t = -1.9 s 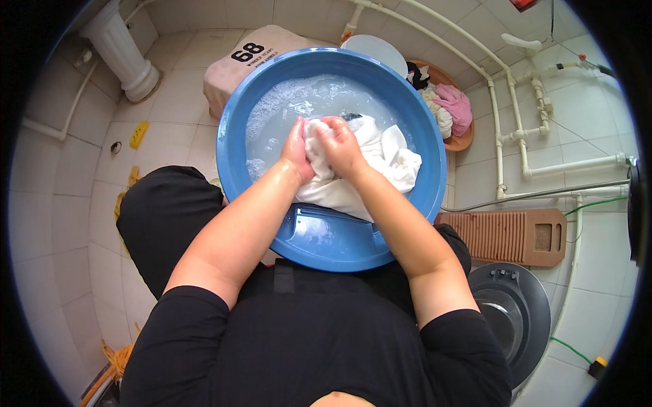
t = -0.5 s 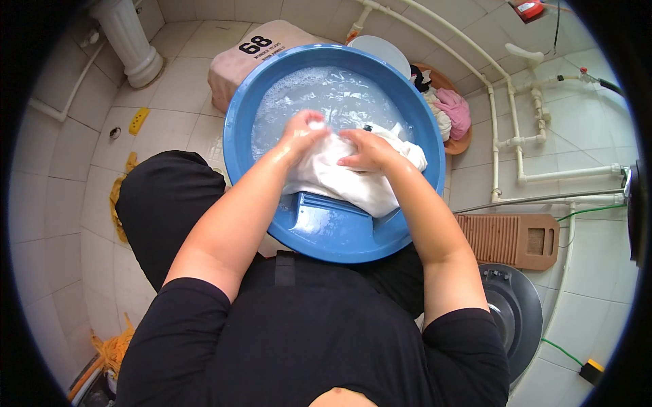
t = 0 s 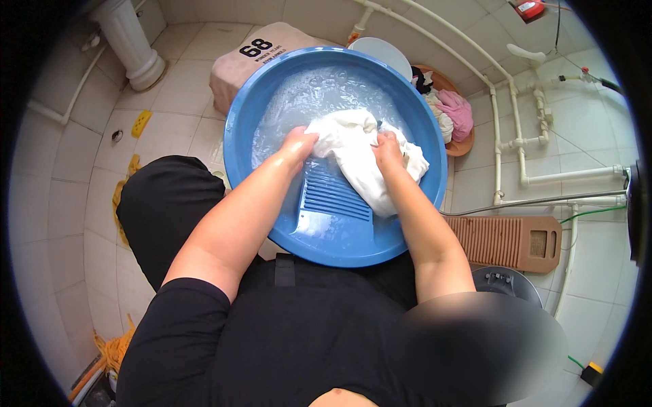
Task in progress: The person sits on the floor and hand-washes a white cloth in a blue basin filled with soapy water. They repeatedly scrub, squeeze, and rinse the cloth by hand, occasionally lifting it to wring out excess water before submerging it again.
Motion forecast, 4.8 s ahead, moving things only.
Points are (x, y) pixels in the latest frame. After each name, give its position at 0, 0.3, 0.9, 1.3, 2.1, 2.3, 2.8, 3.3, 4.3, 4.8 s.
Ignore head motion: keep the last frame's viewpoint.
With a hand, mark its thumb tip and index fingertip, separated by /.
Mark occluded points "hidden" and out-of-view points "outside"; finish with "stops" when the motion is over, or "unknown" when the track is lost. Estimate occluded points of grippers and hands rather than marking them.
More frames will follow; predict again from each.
white cloth garment: (364, 156) (366, 167) (377, 162) (357, 163) (380, 158) (376, 159) (357, 155) (371, 154) (365, 148) (381, 155)
left hand: (321, 127)/(317, 132) (316, 114)/(333, 127) (315, 127)/(329, 129) (281, 115)/(295, 116) (314, 127)/(330, 130) (309, 128)/(325, 131) (286, 116)/(296, 116) (311, 122)/(324, 126) (311, 132)/(302, 128) (338, 130)/(332, 133)
right hand: (364, 145)/(368, 140) (301, 180)/(302, 154) (316, 139)/(321, 135) (344, 144)/(357, 137) (316, 136)/(323, 136) (304, 145)/(312, 137) (345, 137)/(354, 132) (317, 139)/(319, 140) (345, 135)/(362, 129) (343, 143)/(344, 132)

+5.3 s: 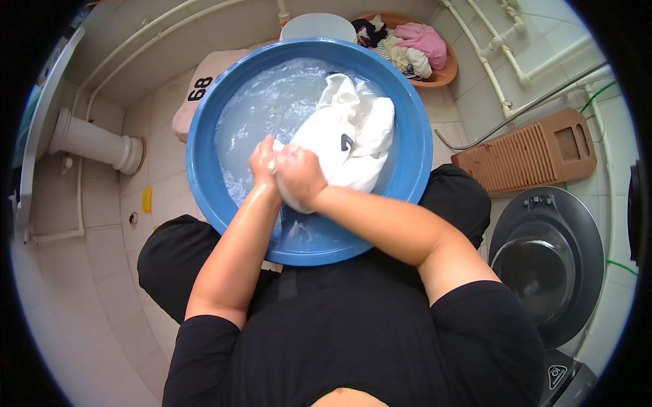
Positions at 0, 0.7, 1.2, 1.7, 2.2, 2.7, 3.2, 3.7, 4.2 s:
white cloth garment: (341, 137) (324, 129) (322, 130) (343, 130) (307, 134) (307, 124) (304, 132) (294, 108) (263, 110)
left hand: (272, 137)/(282, 142) (265, 122)/(254, 127) (259, 129)/(268, 129) (270, 136)/(282, 129) (238, 128)/(234, 129) (277, 160)/(271, 146) (268, 187)/(265, 176) (226, 100)/(227, 94) (165, 76)/(176, 73)
right hand: (279, 155)/(281, 158) (309, 105)/(314, 108) (306, 126)/(324, 110) (280, 159)/(286, 145) (333, 134)/(348, 135) (336, 163)/(334, 125) (335, 162)/(333, 137) (353, 47)/(347, 49) (314, 26)/(298, 36)

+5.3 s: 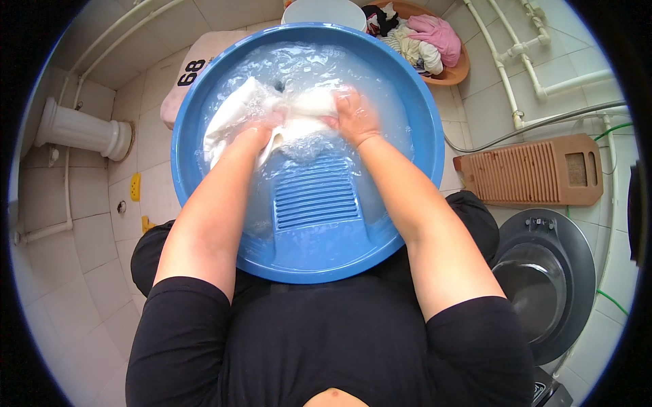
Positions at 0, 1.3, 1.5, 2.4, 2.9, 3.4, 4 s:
white cloth garment: (275, 117) (276, 159) (271, 164) (267, 155) (266, 160) (262, 154) (261, 157)
left hand: (281, 117)/(270, 119) (296, 157)/(288, 137) (300, 168)/(299, 154) (291, 151)/(289, 147) (298, 166)/(292, 160) (294, 148)/(289, 139) (300, 157)/(294, 159)
right hand: (322, 118)/(336, 89) (317, 155)/(330, 142) (306, 184)/(306, 165) (304, 151)/(314, 141) (310, 166)/(321, 155) (316, 145)/(327, 142) (310, 147)/(319, 144)

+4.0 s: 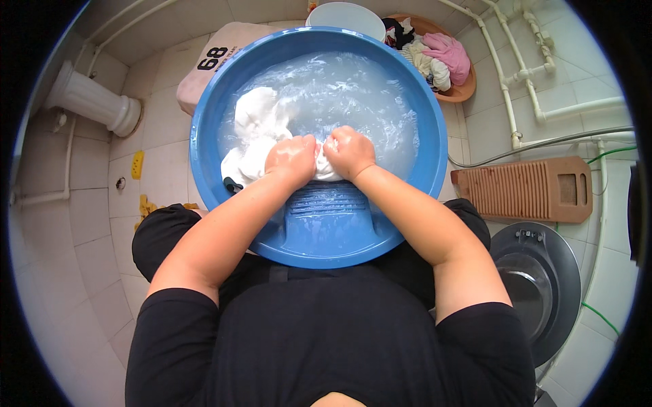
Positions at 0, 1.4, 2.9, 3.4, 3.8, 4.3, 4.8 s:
white cloth garment: (277, 146) (297, 121) (314, 147) (308, 143) (306, 138) (306, 140) (315, 139)
left hand: (314, 149)/(308, 151) (292, 155)/(286, 143) (296, 137)/(322, 138) (288, 131)/(311, 129) (296, 126)/(310, 122) (296, 119)/(321, 128) (293, 121)/(324, 120)
right hand: (325, 142)/(332, 141) (362, 132)/(367, 113) (348, 115)/(354, 116) (366, 128)/(376, 128) (331, 128)/(333, 119) (302, 133)/(314, 142) (348, 110)/(356, 114)

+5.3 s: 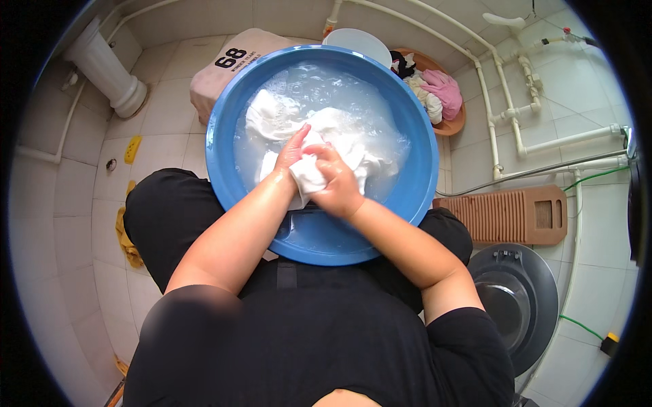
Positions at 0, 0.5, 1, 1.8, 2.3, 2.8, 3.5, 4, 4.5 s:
white cloth garment: (316, 148) (314, 145) (318, 148) (320, 151) (315, 159) (321, 171) (331, 174) (314, 172) (310, 168)
left hand: (310, 125)/(323, 132) (309, 130)/(322, 139) (303, 123)/(333, 129) (310, 137)/(314, 134) (361, 200)/(356, 203) (310, 176)/(302, 151) (320, 172)/(313, 164) (300, 117)/(322, 125) (305, 133)/(325, 138)
right hand: (308, 179)/(309, 163) (296, 170)/(307, 163) (362, 145)/(371, 145) (319, 136)/(321, 146) (347, 135)/(359, 120) (352, 150)/(364, 137) (391, 139)/(389, 141) (326, 156)/(327, 155) (304, 161)/(312, 157)

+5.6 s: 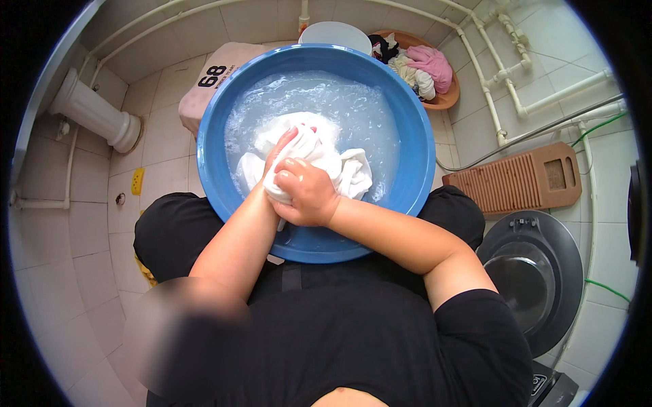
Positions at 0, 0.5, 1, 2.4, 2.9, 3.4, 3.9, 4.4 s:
white cloth garment: (304, 158) (306, 165) (319, 167) (317, 177) (333, 171) (311, 164) stops
left hand: (291, 129)/(309, 130) (294, 133)/(313, 138) (284, 134)/(297, 131) (337, 167)/(332, 166) (289, 176)/(272, 174) (292, 144)/(284, 140) (288, 112)/(308, 118) (301, 131)/(318, 136)
right hand: (279, 192)/(286, 179) (295, 155)/(302, 148) (351, 139)/(365, 138) (360, 160)/(358, 148) (378, 127)/(377, 126) (341, 148)/(349, 140) (291, 170)/(296, 150) (290, 161)/(299, 147)

